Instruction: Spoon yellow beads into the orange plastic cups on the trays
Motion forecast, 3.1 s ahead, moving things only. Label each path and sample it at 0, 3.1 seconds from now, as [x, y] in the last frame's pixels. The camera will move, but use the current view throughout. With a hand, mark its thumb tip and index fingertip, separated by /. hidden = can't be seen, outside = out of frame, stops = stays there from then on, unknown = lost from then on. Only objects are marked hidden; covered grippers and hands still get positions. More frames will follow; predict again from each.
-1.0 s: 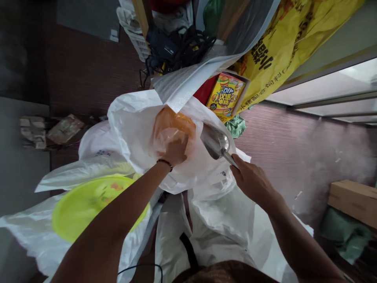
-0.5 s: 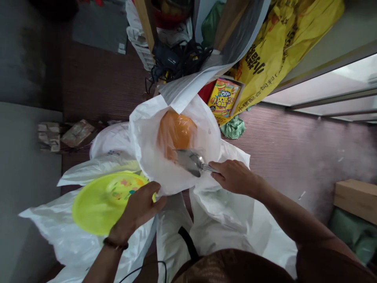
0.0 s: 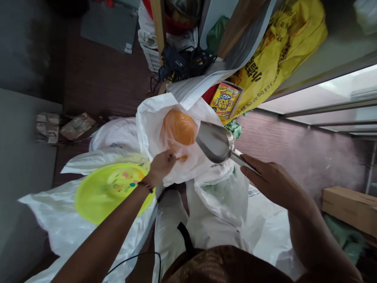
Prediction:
metal scoop: [218, 144] [191, 153]
left hand: [179, 154]/[174, 155] [164, 159]/[163, 162]
right hand: [241, 167]/[235, 161] [188, 156]/[194, 161]

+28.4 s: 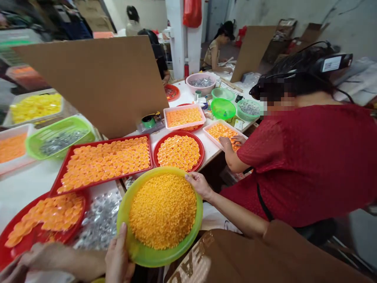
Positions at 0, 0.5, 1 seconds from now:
lime green plastic basin: [160, 217] [170, 146] [200, 111]
right hand: [184, 175]/[189, 182] [186, 125]/[191, 132] [215, 99]/[215, 102]

